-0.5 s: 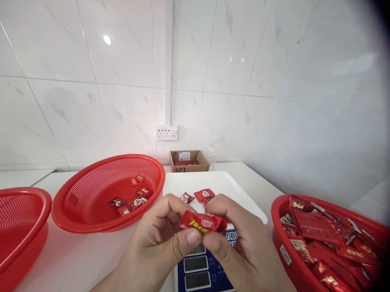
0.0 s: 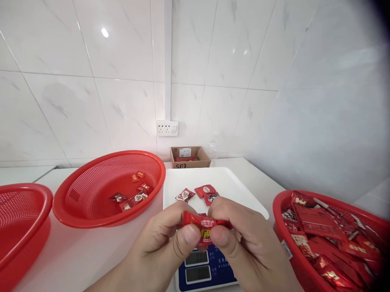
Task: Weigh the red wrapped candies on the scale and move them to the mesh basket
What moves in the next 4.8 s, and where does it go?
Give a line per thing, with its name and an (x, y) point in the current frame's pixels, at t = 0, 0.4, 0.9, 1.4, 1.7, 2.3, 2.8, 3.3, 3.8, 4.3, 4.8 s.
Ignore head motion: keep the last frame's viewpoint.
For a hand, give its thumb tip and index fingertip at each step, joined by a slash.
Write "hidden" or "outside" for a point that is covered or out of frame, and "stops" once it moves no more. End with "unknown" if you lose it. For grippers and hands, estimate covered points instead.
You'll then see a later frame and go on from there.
red candy with yellow lettering: (206, 226) (202, 223) (203, 222) (200, 228) (206, 238) (209, 250) (200, 229) (205, 230) (205, 223) (203, 231) (207, 229)
left hand: (197, 224)/(208, 247) (194, 213)/(201, 251) (194, 206)/(201, 250) (204, 232)/(199, 248) (208, 244)/(204, 260) (188, 259)/(207, 265) (215, 240)/(208, 248) (196, 217)/(206, 256) (195, 213)/(195, 244) outside/(217, 195) (236, 289)/(217, 200)
right hand: (208, 226)/(221, 250) (204, 210)/(212, 246) (211, 205)/(205, 252) (204, 236)/(211, 249) (204, 271)/(210, 255) (188, 268)/(221, 270) (222, 228)/(212, 255) (212, 209)/(186, 255) (189, 235)/(214, 246) (184, 232)/(200, 253) (193, 220)/(222, 250)

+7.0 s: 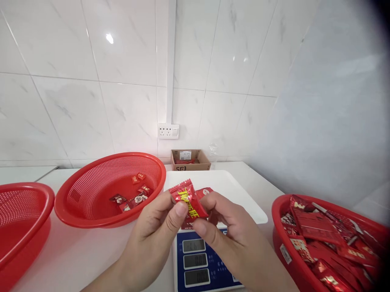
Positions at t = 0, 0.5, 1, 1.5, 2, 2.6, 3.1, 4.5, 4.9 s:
red candy with yellow lettering: (188, 202) (199, 213) (201, 230) (198, 240) (199, 238) (193, 225) (184, 233) (197, 219) (200, 222)
left hand: (188, 200)/(205, 199) (202, 219)/(216, 212) (221, 280)/(196, 228) (243, 285)/(193, 248) (234, 277)/(190, 248) (193, 224)/(195, 246) (206, 235)/(180, 254) (193, 221)/(195, 224) (199, 229)/(199, 229)
right hand: (191, 218)/(197, 226) (189, 226)/(182, 196) (192, 228)/(203, 248) (183, 232)/(199, 264) (187, 232)/(219, 260) (202, 229)/(216, 250) (200, 219)/(213, 257) (197, 217)/(193, 225) (204, 216)/(197, 227)

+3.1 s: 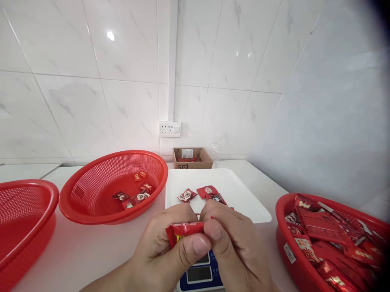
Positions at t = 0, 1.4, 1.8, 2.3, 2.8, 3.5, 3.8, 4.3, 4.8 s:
red candy with yellow lettering: (188, 231) (201, 217) (204, 220) (198, 213) (199, 225) (193, 210) (195, 209) (193, 210) (209, 184)
left hand: (211, 233)/(183, 251) (197, 219)/(199, 222) (203, 227)/(202, 226) (194, 217)/(197, 201) (203, 226)/(207, 225) (197, 212)/(196, 211) (199, 210)/(196, 210) (195, 211)/(203, 214) (195, 194)/(190, 177)
right hand: (204, 217)/(217, 255) (200, 215)/(197, 223) (208, 214)/(201, 225) (201, 219)/(194, 210) (207, 223)/(203, 227) (199, 216)/(191, 208) (199, 211)/(194, 217) (201, 212)/(196, 219) (212, 187)/(208, 192)

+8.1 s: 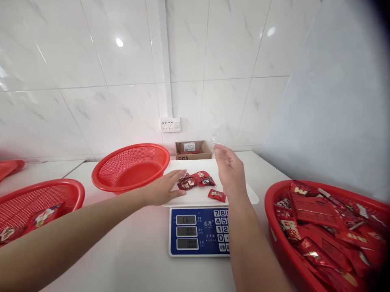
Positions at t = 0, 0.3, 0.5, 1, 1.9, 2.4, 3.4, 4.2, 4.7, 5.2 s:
red and black candy: (207, 182) (207, 182) (207, 182) (207, 182) (214, 186) hidden hidden hidden hidden hidden
left hand: (185, 191)/(185, 171) (214, 191)/(208, 171) (212, 185)/(207, 173) (172, 159)/(168, 156) (227, 193)/(219, 173) (223, 187)/(220, 180) (160, 167)/(157, 163) (181, 200)/(182, 180) outside outside
right hand: (215, 148)/(211, 145) (228, 144)/(221, 141) (231, 144)/(223, 142) (236, 142)/(226, 142) (239, 141)/(227, 142) (240, 141)/(227, 142) (239, 141)/(225, 143) (201, 168)/(194, 162) outside/(329, 271) outside/(316, 258)

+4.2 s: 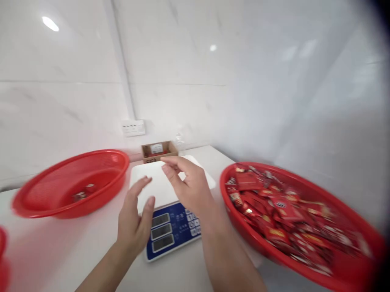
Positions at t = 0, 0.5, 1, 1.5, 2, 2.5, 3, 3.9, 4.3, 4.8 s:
red snack packet with yellow print: hidden hidden hidden hidden hidden (251, 181) (201, 229) (196, 239) (198, 243) (196, 239)
left hand: (152, 203)/(151, 183) outside outside (206, 275)/(211, 280) (208, 291)/(215, 290) (205, 273)/(213, 276) (192, 233)/(201, 240) (190, 232)/(198, 244) (194, 238)/(197, 247) (193, 236)/(190, 248)
right hand: (165, 168)/(159, 164) (270, 230)/(258, 221) (263, 235)/(253, 216) (257, 214)/(256, 208) (240, 185)/(239, 177) (254, 186)/(251, 169) (207, 240)/(198, 219) (203, 244)/(195, 248) (200, 245)/(203, 257) (198, 243)/(203, 257)

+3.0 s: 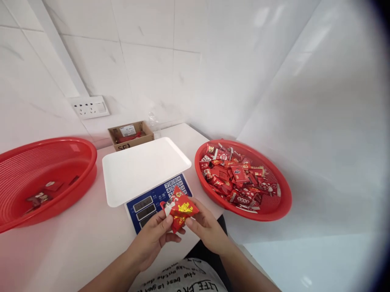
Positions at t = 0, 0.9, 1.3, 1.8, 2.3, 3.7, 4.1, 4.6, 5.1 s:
red snack packet with yellow print: (180, 208) (177, 217) (179, 219) (177, 216) (175, 218) (179, 214) stops
left hand: (173, 215)/(181, 215) (171, 215)/(179, 218) (176, 219)/(178, 221) (174, 217)/(173, 223) (173, 215)/(171, 227) (178, 219)/(177, 225) (179, 221)/(178, 226) (181, 221)/(183, 218) (178, 219)/(184, 214)
right hand: (186, 218)/(177, 201) (183, 222)/(177, 222) (181, 220)/(183, 227) (179, 221)/(183, 226) (175, 224)/(170, 223) (173, 229)/(174, 242) (174, 229)/(172, 241) (170, 235)/(180, 243) (174, 225)/(178, 233)

